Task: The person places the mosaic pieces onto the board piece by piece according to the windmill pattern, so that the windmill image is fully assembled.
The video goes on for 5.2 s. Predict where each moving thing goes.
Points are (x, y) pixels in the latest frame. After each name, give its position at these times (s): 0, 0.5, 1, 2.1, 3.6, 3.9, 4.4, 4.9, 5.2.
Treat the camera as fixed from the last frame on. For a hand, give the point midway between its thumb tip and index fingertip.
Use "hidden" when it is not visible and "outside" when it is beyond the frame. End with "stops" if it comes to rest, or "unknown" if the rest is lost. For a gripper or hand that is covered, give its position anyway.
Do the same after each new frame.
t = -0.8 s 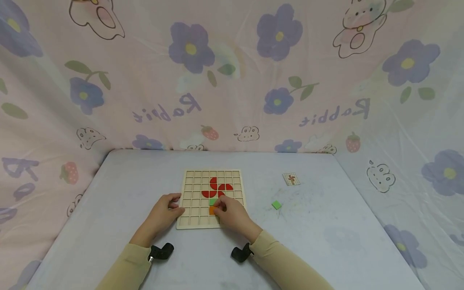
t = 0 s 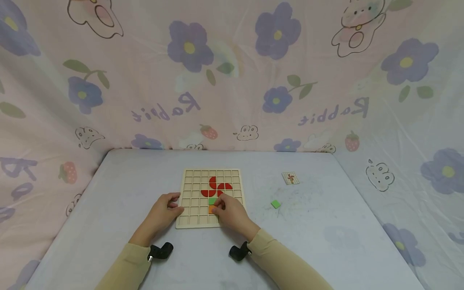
green square tile: (276, 204) (276, 204) (276, 204) (276, 204) (274, 202) (273, 202) (270, 201) (257, 197) (246, 200)
right hand: (215, 210) (214, 212) (215, 209) (275, 196) (276, 204) (277, 204) (275, 202) (262, 199) (251, 201)

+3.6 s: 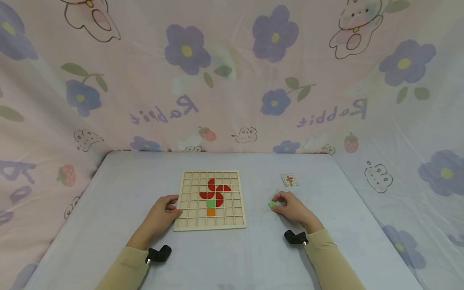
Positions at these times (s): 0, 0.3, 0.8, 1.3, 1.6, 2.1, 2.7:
green square tile: (273, 205) (272, 204) (268, 203) (256, 199) (244, 202) (225, 212) hidden
right hand: (275, 206) (275, 206) (273, 204) (260, 201) (249, 203) (230, 213) unknown

